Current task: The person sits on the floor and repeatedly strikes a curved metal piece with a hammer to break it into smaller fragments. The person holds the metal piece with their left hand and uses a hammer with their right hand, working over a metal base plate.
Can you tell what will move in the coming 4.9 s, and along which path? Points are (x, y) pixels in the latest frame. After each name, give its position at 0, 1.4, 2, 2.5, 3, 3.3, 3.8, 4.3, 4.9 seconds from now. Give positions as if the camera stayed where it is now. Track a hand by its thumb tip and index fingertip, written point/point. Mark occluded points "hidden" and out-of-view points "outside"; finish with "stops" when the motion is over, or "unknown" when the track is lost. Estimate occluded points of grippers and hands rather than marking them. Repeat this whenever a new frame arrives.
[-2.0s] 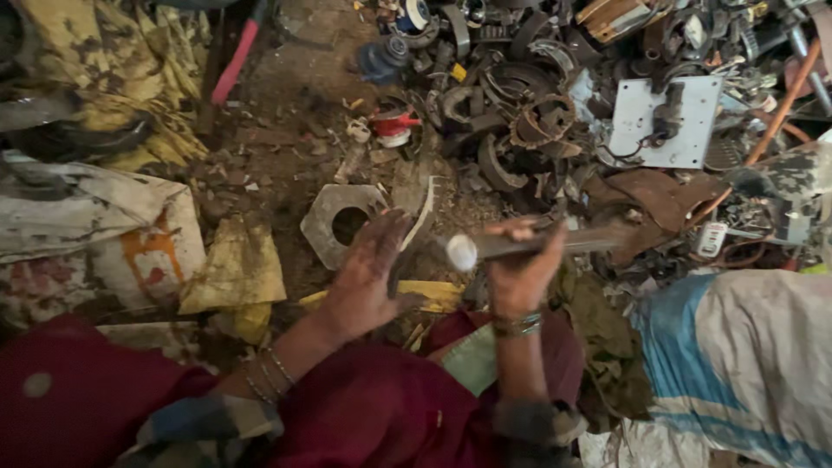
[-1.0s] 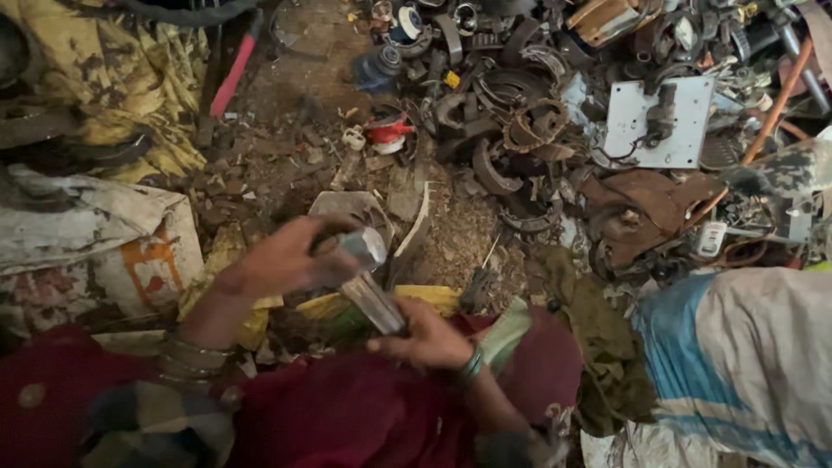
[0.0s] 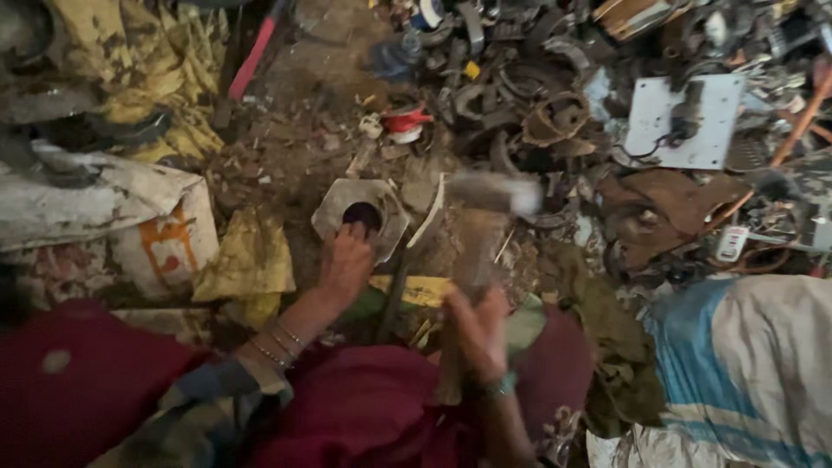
wooden-handled hammer: (478, 241) (622, 256) (566, 239) (427, 252) (490, 229) (492, 232) (427, 273) (690, 299) (703, 300)
curved metal brake shoe piece: (393, 217) (389, 219) (392, 218) (389, 237) (389, 215) stops
left hand: (365, 255)/(368, 241) (365, 256)/(367, 246) (367, 267)/(362, 264) (363, 260)/(364, 248) (364, 259)/(362, 259) (366, 258)/(367, 251) (369, 265)/(366, 259) (372, 265)/(369, 254) (373, 267)/(377, 248)
right hand: (445, 289)/(454, 287) (524, 291)/(538, 287) (502, 297)/(501, 302) (408, 281)/(429, 266) (454, 265)/(498, 255) (463, 280)/(477, 276) (415, 305)/(431, 286) (532, 317)/(554, 311) (568, 342)/(577, 322)

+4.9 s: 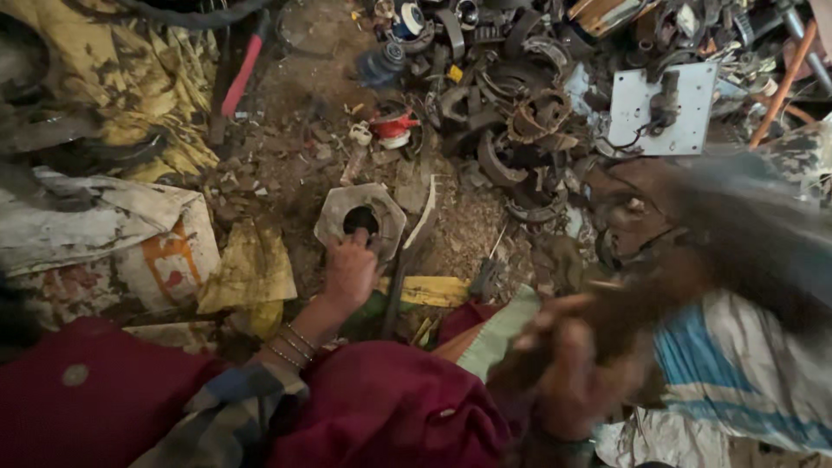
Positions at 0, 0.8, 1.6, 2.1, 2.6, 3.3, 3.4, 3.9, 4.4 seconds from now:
wooden-handled hammer: (682, 273) (722, 310) (700, 288) (497, 281) (431, 282) (416, 269) (436, 283) (599, 281) (588, 265)
left hand: (373, 269)/(375, 251) (379, 273)/(373, 258) (368, 267)/(366, 260) (375, 272)/(369, 263) (369, 256)/(368, 249) (365, 264)/(361, 260) (362, 261)/(361, 256) (374, 265)/(365, 256) (368, 266)/(368, 253)
right hand: (561, 322)/(569, 303) (596, 329)/(595, 312) (545, 314)/(554, 298) (478, 327)/(486, 315) (417, 312)/(432, 291) (423, 308)/(439, 299) (425, 306)/(445, 295) (493, 313)/(497, 296) (522, 317)/(530, 307)

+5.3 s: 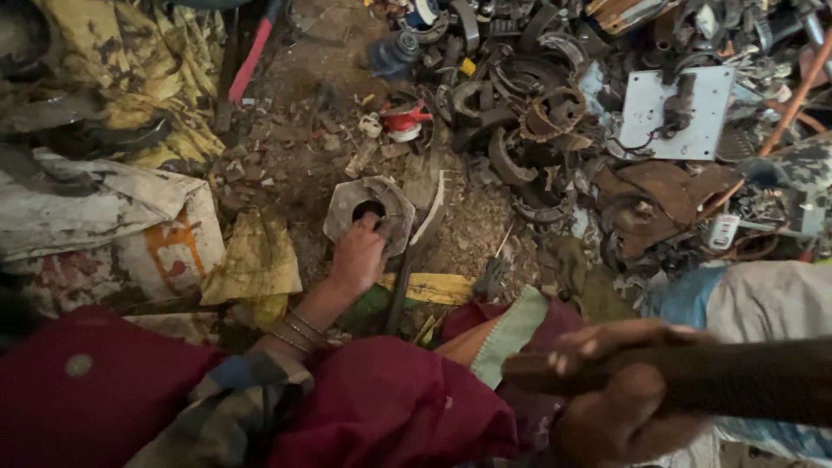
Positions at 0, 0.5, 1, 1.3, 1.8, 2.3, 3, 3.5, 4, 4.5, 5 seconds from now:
wooden-handled hammer: (728, 380) (498, 265) (436, 274) (558, 266) (432, 295) (610, 296) (612, 287) (562, 275) (438, 283) (508, 297) (703, 302)
left hand: (379, 253)/(372, 252) (374, 252)/(379, 228) (376, 255)/(378, 242) (372, 256)/(380, 239) (372, 252)/(373, 244) (371, 250)/(373, 245) (373, 252)/(378, 241) (381, 261)/(373, 250) (380, 256)/(379, 237) (384, 260)/(381, 246) (376, 259)/(379, 247)
right hand: (589, 345)/(602, 318) (480, 321)/(488, 313) (432, 301)/(454, 288) (517, 321)/(521, 309) (425, 320)/(442, 304) (489, 316)/(510, 297) (500, 319)/(515, 306) (517, 332)/(519, 317) (432, 311)/(443, 300) (465, 313)/(481, 301) (583, 343)/(577, 329)

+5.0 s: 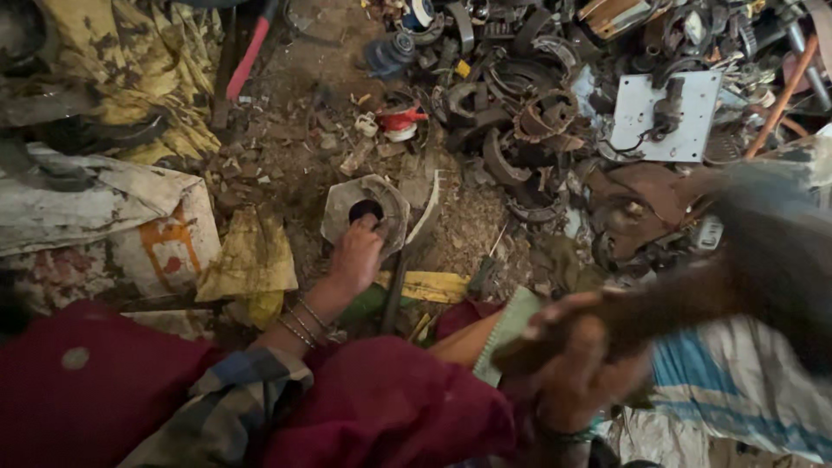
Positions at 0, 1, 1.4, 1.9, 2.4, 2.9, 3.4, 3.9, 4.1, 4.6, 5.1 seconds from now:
wooden-handled hammer: (695, 289) (459, 272) (457, 274) (459, 275) (458, 273) (457, 276) (453, 271) (458, 275) (458, 277) (455, 274) (526, 264)
curved metal brake shoe piece: (393, 207) (390, 197) (388, 247) (397, 201) (403, 185) (411, 188) (405, 223) (384, 225) (382, 219) (391, 213) (389, 213)
left hand: (375, 254)/(377, 242) (387, 233)/(381, 207) (397, 196)/(376, 219) (392, 222)/(368, 204) (394, 256)/(406, 219) (424, 238)/(423, 205) (375, 258)/(382, 238) (380, 267)/(369, 232) (374, 263)/(373, 237) (369, 258)/(370, 249) (370, 258)/(368, 245)
right hand: (580, 330)/(574, 317) (450, 278)/(446, 286) (447, 281)/(444, 287) (447, 280)/(446, 289) (446, 280)/(445, 286) (444, 282)/(439, 289) (439, 281)/(434, 289) (447, 280)/(440, 290) (448, 280)/(442, 286) (443, 285)/(440, 289) (466, 303)/(483, 290)

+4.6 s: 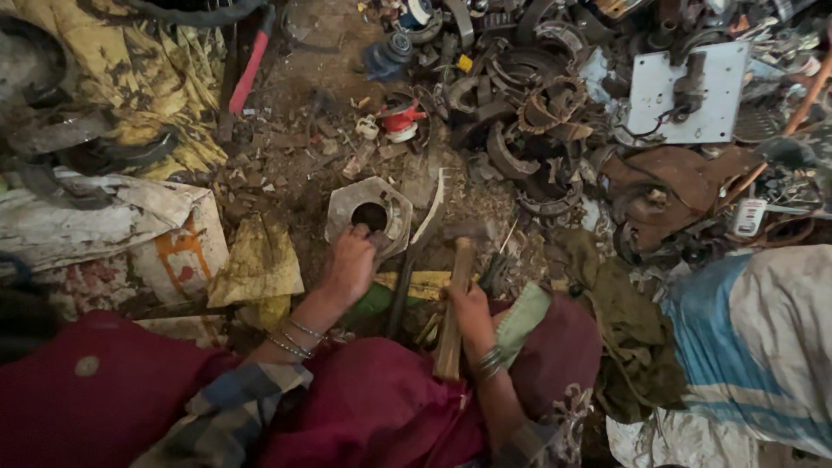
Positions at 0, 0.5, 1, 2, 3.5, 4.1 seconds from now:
wooden-handled hammer: (460, 273) (526, 260) (529, 250) (424, 269) (442, 296) (427, 273)
right hand: (448, 285)/(446, 289) (464, 302)/(483, 288) (480, 308)/(500, 289) (426, 308)/(443, 292) (430, 323)/(441, 303) (420, 313)/(438, 302)

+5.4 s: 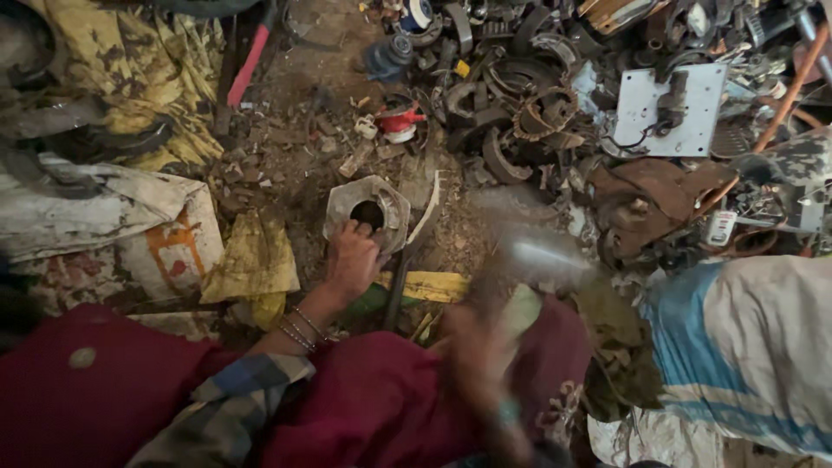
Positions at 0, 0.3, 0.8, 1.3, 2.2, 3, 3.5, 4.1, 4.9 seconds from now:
wooden-handled hammer: (507, 286) (477, 269) (422, 268) (674, 269) (431, 250) (430, 278) (567, 267) (627, 269) (677, 292)
left hand: (381, 260)/(374, 247) (374, 259)/(368, 253) (378, 262)/(370, 256) (369, 258)/(367, 253) (365, 261)/(365, 257) (363, 260)/(367, 252) (369, 260)/(366, 256) (373, 258)/(382, 238) (374, 265)/(373, 259)
right hand: (462, 302)/(472, 294) (464, 313)/(468, 306) (427, 298)/(438, 287) (540, 306)/(552, 291) (431, 279)/(447, 275) (423, 303)/(435, 288) (484, 307)/(503, 288) (547, 323)/(555, 304) (531, 330)/(542, 310)

